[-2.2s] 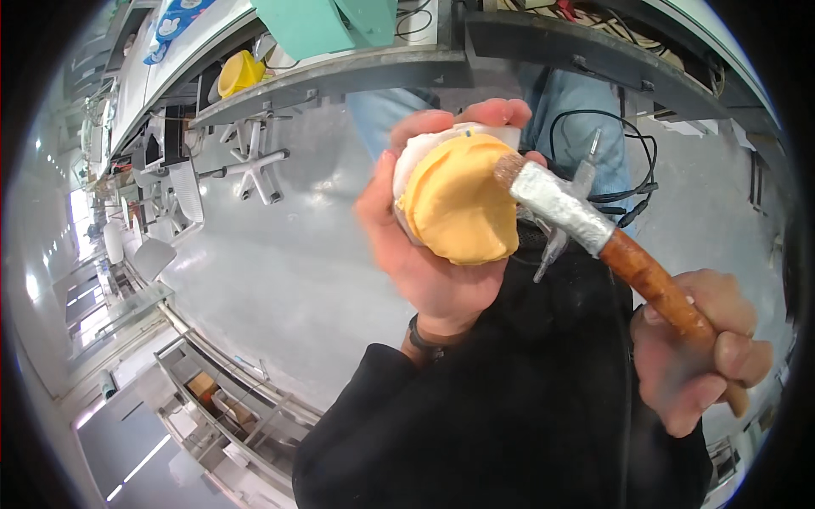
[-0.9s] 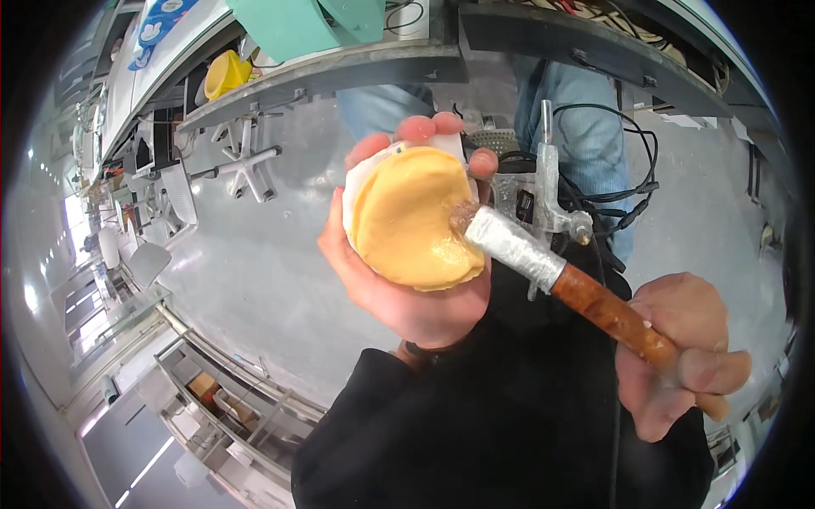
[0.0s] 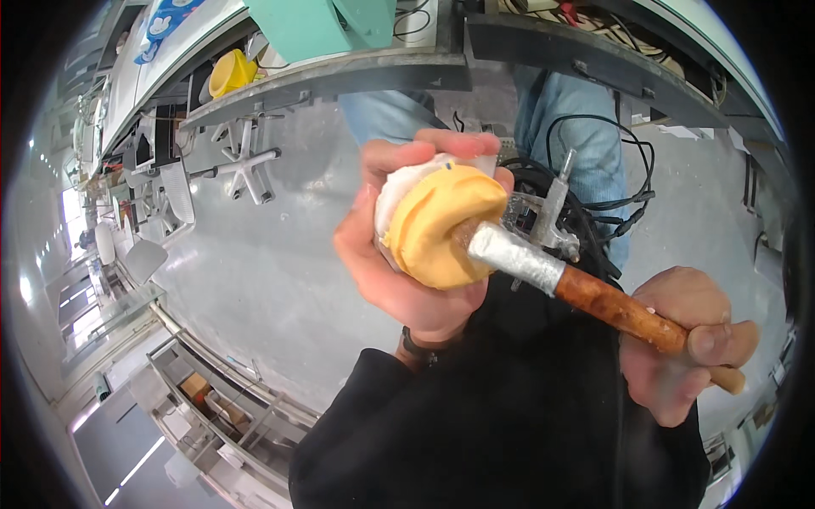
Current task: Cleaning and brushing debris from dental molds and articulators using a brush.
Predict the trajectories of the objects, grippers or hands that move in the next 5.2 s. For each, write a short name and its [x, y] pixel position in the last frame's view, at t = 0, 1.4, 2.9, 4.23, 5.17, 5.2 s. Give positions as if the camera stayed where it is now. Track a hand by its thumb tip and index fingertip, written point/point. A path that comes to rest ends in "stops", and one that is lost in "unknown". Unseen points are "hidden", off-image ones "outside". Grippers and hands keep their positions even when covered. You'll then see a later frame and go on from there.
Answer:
yellow dental cast on metal articulator: [442, 223] [452, 240] [480, 210] [484, 205] [465, 174] [462, 173]
wooden-handled brush with silver ferrule: [591, 294] [616, 298] [638, 281] [642, 266] [608, 290] [608, 289]
left hand: [356, 201]/[415, 145] [392, 254]/[444, 184] [464, 213]/[486, 152] [417, 144]/[495, 136] [384, 168]/[419, 120] [380, 169]/[417, 121]
right hand: [687, 398]/[701, 337] [684, 428]/[716, 367] [661, 427]/[726, 365] [726, 408]/[740, 326] [706, 354]/[672, 285] [703, 357]/[673, 288]

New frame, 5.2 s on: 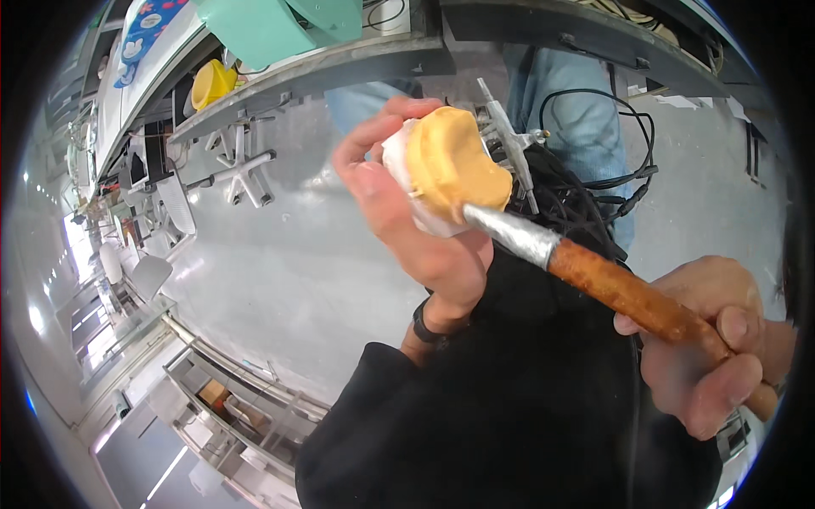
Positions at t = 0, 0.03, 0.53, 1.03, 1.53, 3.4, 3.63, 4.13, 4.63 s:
yellow dental cast on metal articulator: [448, 165] [446, 165] [464, 173] [461, 182] [442, 166] outside outside stops
wooden-handled brush with silver ferrule: [611, 285] [612, 284] [608, 233] [593, 246] [615, 275] [759, 153] hidden hidden hidden
left hand: [355, 172]/[390, 114] [352, 173]/[388, 116] [388, 139]/[435, 108] [395, 130]/[441, 107] [357, 140]/[420, 104] outside unknown
right hand: [718, 357]/[682, 276] [715, 361]/[683, 279] [670, 343]/[692, 276] [755, 312]/[740, 228] [656, 342]/[699, 298] unknown

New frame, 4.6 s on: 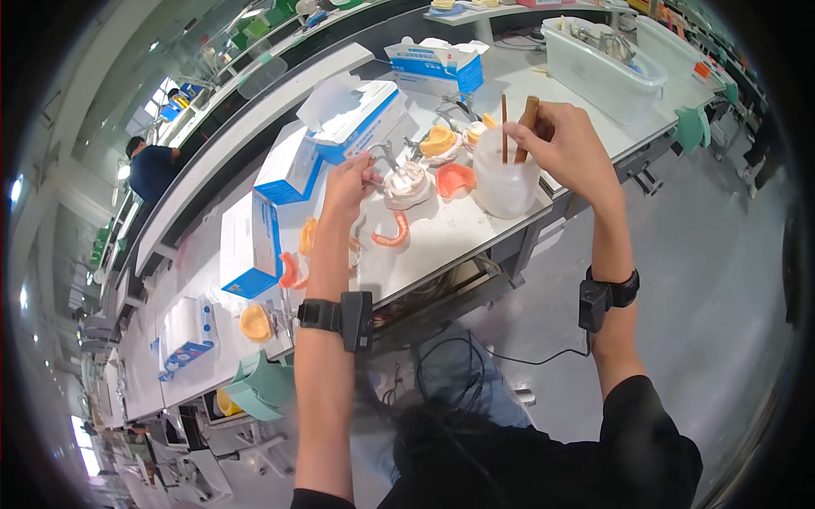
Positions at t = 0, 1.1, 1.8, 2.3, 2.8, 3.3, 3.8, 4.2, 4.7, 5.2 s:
wooden-handled brush with silver ferrule: [526, 131] [400, 332] [365, 376] [349, 391] [450, 316] [461, 416] [446, 415] [435, 427] [428, 426] [431, 435]
white dental model on metal articulator: [406, 185] [376, 381] [357, 415] [372, 421] [344, 424] [338, 430] [347, 430] stops
left hand: [366, 152]/[376, 162] [291, 357]/[316, 360] [265, 429]/[296, 377] [363, 467]/[315, 391] [342, 453]/[301, 403] [350, 459]/[291, 428] [362, 455]/[295, 428] [375, 469]/[315, 422] [375, 461]/[326, 427] [372, 456]/[307, 429]
right hand: [513, 128]/[534, 137] [413, 436]/[421, 323] [375, 458]/[374, 368] [367, 464]/[355, 376] [517, 385]/[489, 327] [483, 459]/[482, 394] [477, 411]/[454, 397] [463, 416]/[439, 406] [452, 426]/[437, 403] [457, 438]/[443, 417]

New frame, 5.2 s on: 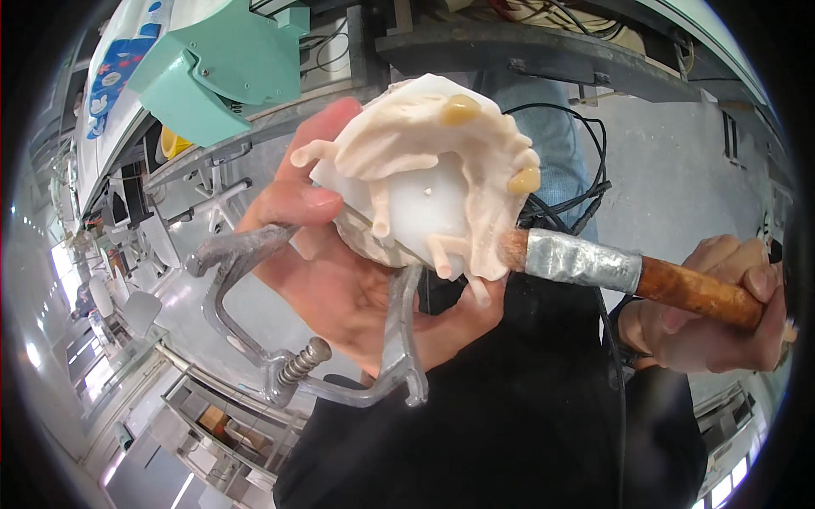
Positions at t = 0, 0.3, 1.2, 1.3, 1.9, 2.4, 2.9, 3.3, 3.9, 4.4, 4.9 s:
wooden-handled brush with silver ferrule: [655, 279] [655, 268] [619, 314] [624, 294] [619, 309] [604, 329] [627, 307] [634, 295] [653, 283] [641, 306] [613, 314]
white dental model on metal articulator: [428, 178] [423, 185] [438, 172] [426, 176] [441, 169] [427, 169] [451, 183] [453, 186] [444, 192] [442, 191] [432, 177]
left hand: [494, 278]/[329, 152] [487, 281]/[312, 159] [521, 250]/[385, 176] [518, 249]/[372, 189] [525, 232]/[366, 164] [514, 240]/[364, 174] [514, 267]/[379, 181] [519, 250]/[394, 175] [496, 301]/[371, 181] [468, 285]/[356, 139] [492, 247]/[360, 124]
right hand: [751, 341]/[750, 281] [775, 316]/[756, 272] [706, 451]/[709, 382] [698, 460]/[709, 383] [693, 481]/[701, 386] [710, 314]/[729, 376] [741, 367]/[761, 399] [741, 370]/[740, 314] [751, 342]/[726, 314] [746, 354]/[725, 323] [727, 383]/[730, 331]

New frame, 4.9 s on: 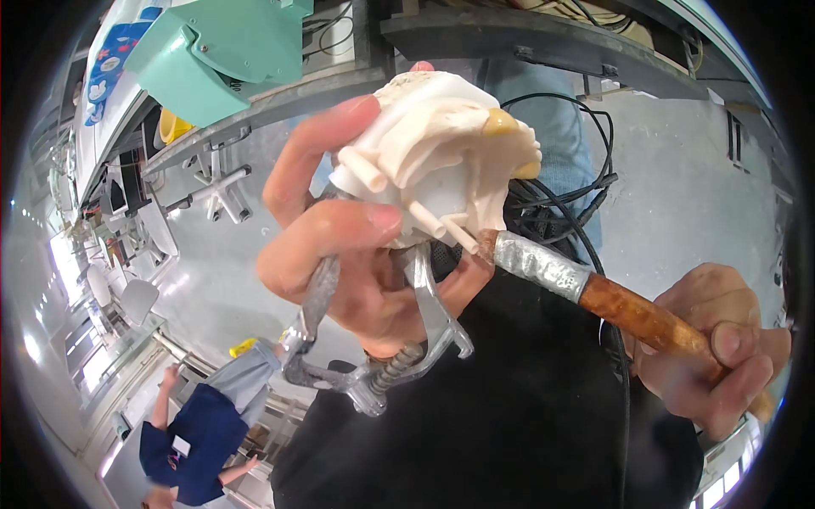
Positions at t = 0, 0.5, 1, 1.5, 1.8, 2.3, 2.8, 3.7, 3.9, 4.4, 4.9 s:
wooden-handled brush with silver ferrule: [624, 309] [667, 308] [646, 113] [624, 250] [583, 271] [575, 277] [572, 288] [580, 282] [597, 247] [578, 250] [577, 253]
white dental model on metal articulator: [439, 162] [449, 178] [380, 244] [369, 191] [360, 198] [359, 208] [372, 206] [377, 199] [378, 205] [381, 206] [393, 207]
left hand: [501, 237]/[363, 104] [504, 263]/[384, 157] [288, 321]/[363, 100] [285, 168]/[363, 73] [288, 183]/[357, 75] [305, 194]/[359, 86] [327, 185]/[373, 90] [331, 178]/[383, 88] [298, 190]/[374, 80] [287, 207]/[364, 91] [307, 216]/[370, 100]

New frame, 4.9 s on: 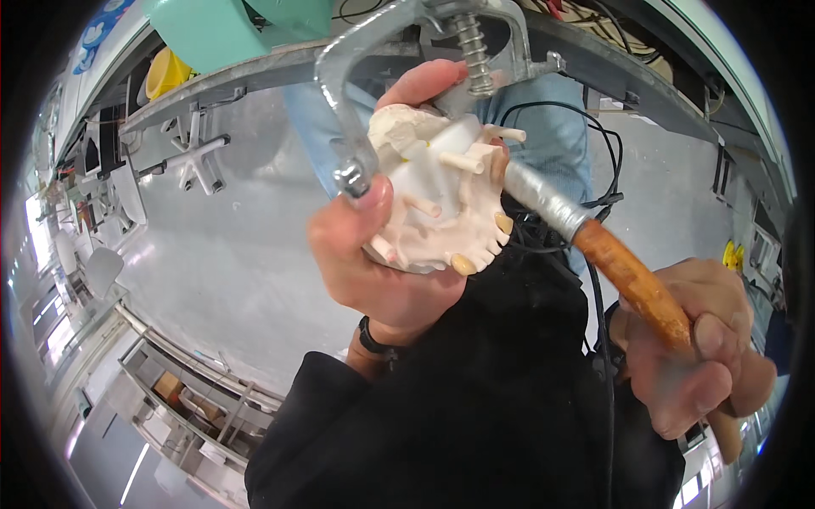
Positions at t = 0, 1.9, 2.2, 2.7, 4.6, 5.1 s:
wooden-handled brush with silver ferrule: [627, 272] [631, 234] [632, 267] [633, 270] [667, 203] [725, 180]
white dental model on metal articulator: [439, 193] [435, 202] [432, 197] [427, 197] [446, 172] [596, 140]
left hand: [344, 188]/[421, 70] [397, 190]/[459, 80] [386, 182]/[447, 83] [378, 190]/[449, 82] [356, 168]/[437, 66] [550, 80]/[561, 22]
right hand: [707, 372]/[709, 337] [714, 220]/[722, 182] [723, 322]/[707, 271] [692, 323]/[708, 289] [753, 208]/[724, 199] [743, 193]/[735, 192]

